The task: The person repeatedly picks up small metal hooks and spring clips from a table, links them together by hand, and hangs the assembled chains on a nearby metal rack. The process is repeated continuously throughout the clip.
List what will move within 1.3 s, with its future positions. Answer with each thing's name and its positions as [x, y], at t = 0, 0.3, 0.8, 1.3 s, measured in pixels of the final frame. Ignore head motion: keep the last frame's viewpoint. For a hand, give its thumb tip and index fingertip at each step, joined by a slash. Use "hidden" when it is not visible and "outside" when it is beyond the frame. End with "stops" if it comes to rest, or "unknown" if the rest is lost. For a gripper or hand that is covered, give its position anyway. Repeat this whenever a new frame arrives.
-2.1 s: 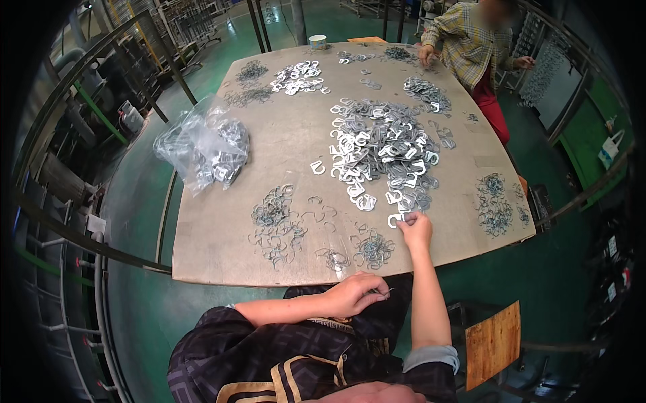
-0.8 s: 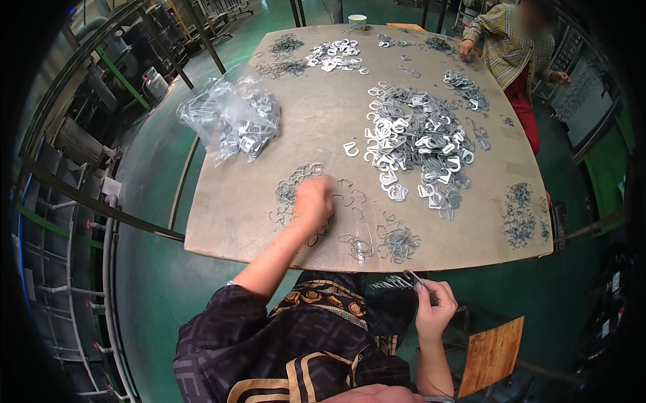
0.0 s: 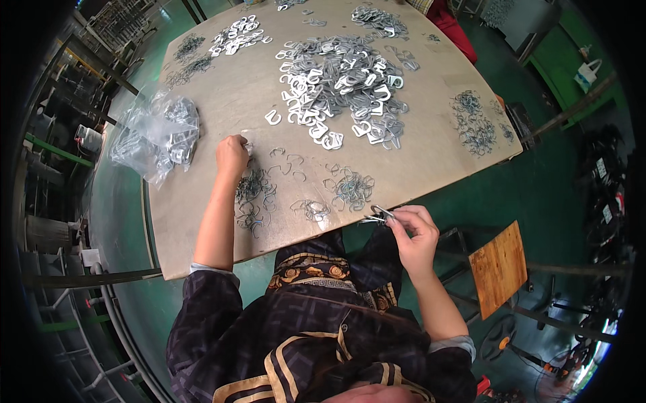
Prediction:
flat metal hook: [384, 214] [381, 213] [377, 216] [395, 231]
chain of linked metal hooks: [373, 219] [370, 224] [364, 231] [372, 244]
thin wire clip: [247, 147] [280, 155] [307, 175] [392, 227]
left hand: [240, 146]/[243, 143] [272, 158]/[272, 154] [304, 171]/[304, 170] [390, 233]/[388, 228]
right hand: [391, 219]/[394, 215] [388, 221]/[391, 215] [384, 225]/[387, 219] [395, 239]/[399, 235]

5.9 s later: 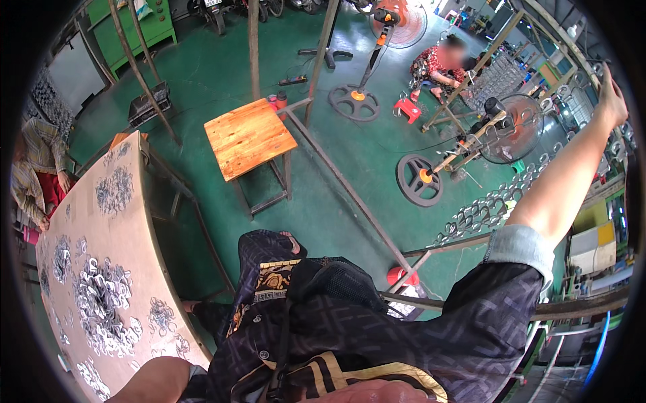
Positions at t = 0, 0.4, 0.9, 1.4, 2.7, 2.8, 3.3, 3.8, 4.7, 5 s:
chain of linked metal hooks: hidden hidden hidden hidden hidden hidden [497, 184] [481, 157] [483, 171] [480, 167]
flat metal hook: hidden hidden hidden hidden [133, 301] [140, 286] [221, 196] [258, 199] [349, 215] [393, 222]

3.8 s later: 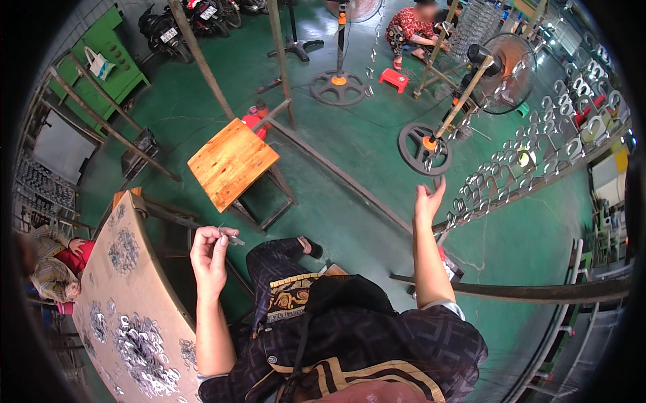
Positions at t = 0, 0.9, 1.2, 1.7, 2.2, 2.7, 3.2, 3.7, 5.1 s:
chain of linked metal hooks: [474, 116] [478, 136] [469, 137] [453, 157] [449, 160] hidden hidden hidden hidden
flat metal hook: [233, 239] [333, 226] [385, 220] [384, 218] hidden hidden hidden hidden hidden
left hand: [225, 237]/[221, 236] [334, 228]/[331, 226] [378, 235]/[375, 232] [378, 232]/[374, 227] [334, 238]/[331, 226] [229, 300]/[226, 296] [211, 393]/[205, 394] [177, 392]/[180, 400] [141, 357]/[141, 362]
right hand: [419, 186]/[443, 177] [408, 201]/[410, 189] [395, 227]/[393, 213] [391, 227]/[389, 216] [413, 187]/[415, 176] [401, 163]/[418, 151] [287, 179]/[290, 163] [171, 268]/[159, 256] [160, 329]/[137, 314]

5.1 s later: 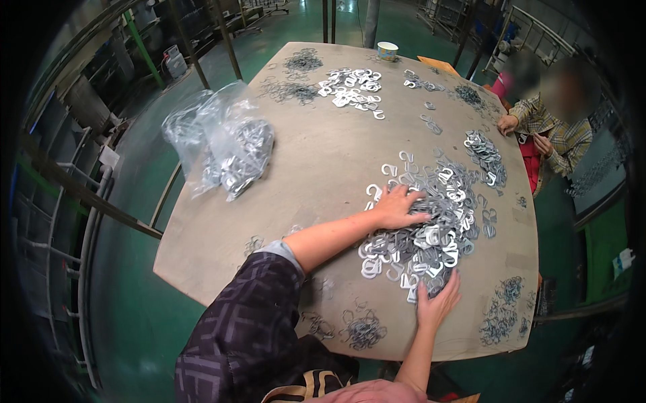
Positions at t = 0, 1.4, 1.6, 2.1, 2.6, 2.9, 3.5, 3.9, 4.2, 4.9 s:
flat metal hook: hidden [380, 257] [383, 268] [383, 291] [361, 304] [350, 308] [344, 323] [348, 315] [358, 314] [361, 318]
flat metal hook: hidden hidden hidden hidden hidden hidden [393, 283] [377, 283] [366, 290] [371, 292]
thin wire clip: hidden [329, 270] [322, 276] [347, 279] [356, 301] [349, 301] [345, 319] [355, 311] [361, 305] [363, 305]
left hand: [426, 219]/[420, 194] [316, 279]/[317, 277] [312, 281]/[321, 276] [335, 290]/[335, 285] [355, 305]/[352, 300] [346, 309]/[342, 305] [341, 326]/[338, 321] [350, 319]/[348, 313] [356, 311]/[355, 306] [359, 310]/[355, 307]
right hand: [421, 283]/[457, 269] [375, 263]/[390, 260] [383, 270]/[391, 263] [387, 294]/[392, 289] [359, 309]/[365, 305] [387, 289]/[397, 277] [388, 283]/[395, 275] [380, 286]/[376, 289] [373, 294]/[366, 304] [372, 300]/[368, 305]

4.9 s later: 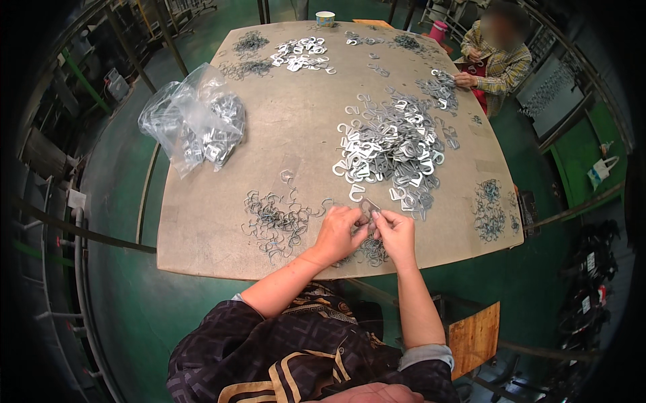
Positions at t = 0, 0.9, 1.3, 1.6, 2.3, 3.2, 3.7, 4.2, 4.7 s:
flat metal hook: [368, 234] [397, 220] [396, 220] [400, 224] [395, 226] [385, 237] [363, 246] [365, 246] hidden
flat metal hook: [369, 207] [408, 205] [408, 207] [406, 206] [397, 208] [386, 216] [369, 230] stops
thin wire clip: hidden hidden hidden hidden [336, 222] [334, 218] [365, 228] [368, 226] [368, 224]
left hand: [364, 227]/[360, 224] [301, 199]/[304, 180] [304, 205]/[306, 196] [319, 214]/[322, 211] [327, 231]/[324, 228] [324, 227]/[325, 223] [362, 236]/[361, 232] stops
right hand: [373, 213]/[370, 221] [414, 211]/[408, 216] [414, 213]/[409, 217] [412, 213]/[407, 216] [402, 215]/[398, 216] [390, 225]/[388, 222] [370, 239]/[369, 230] [371, 241]/[371, 233] [422, 205]/[429, 199]

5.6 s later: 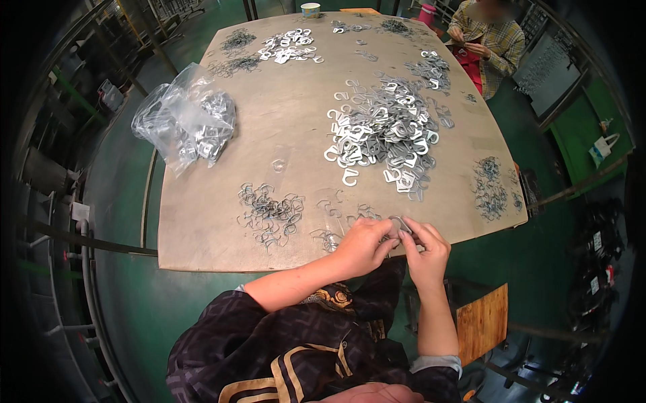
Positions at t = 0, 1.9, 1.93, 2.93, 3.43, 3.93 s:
flat metal hook: hidden hidden hidden [365, 255] [377, 267] hidden
flat metal hook: [400, 226] [368, 214] [366, 215] [370, 234] [386, 252] hidden
flat metal hook: hidden [428, 197] [428, 198] [418, 194] [438, 193] [425, 258]
left hand: [393, 243]/[391, 240] [362, 212]/[361, 207] [361, 212]/[360, 206] [368, 233]/[364, 228] [389, 253]/[386, 248] [414, 283]/[411, 277]
right hand: [405, 232]/[406, 219] [419, 203]/[428, 193] [422, 203]/[432, 194] [417, 201]/[420, 189] [431, 196]/[437, 190] [428, 266]/[434, 253]

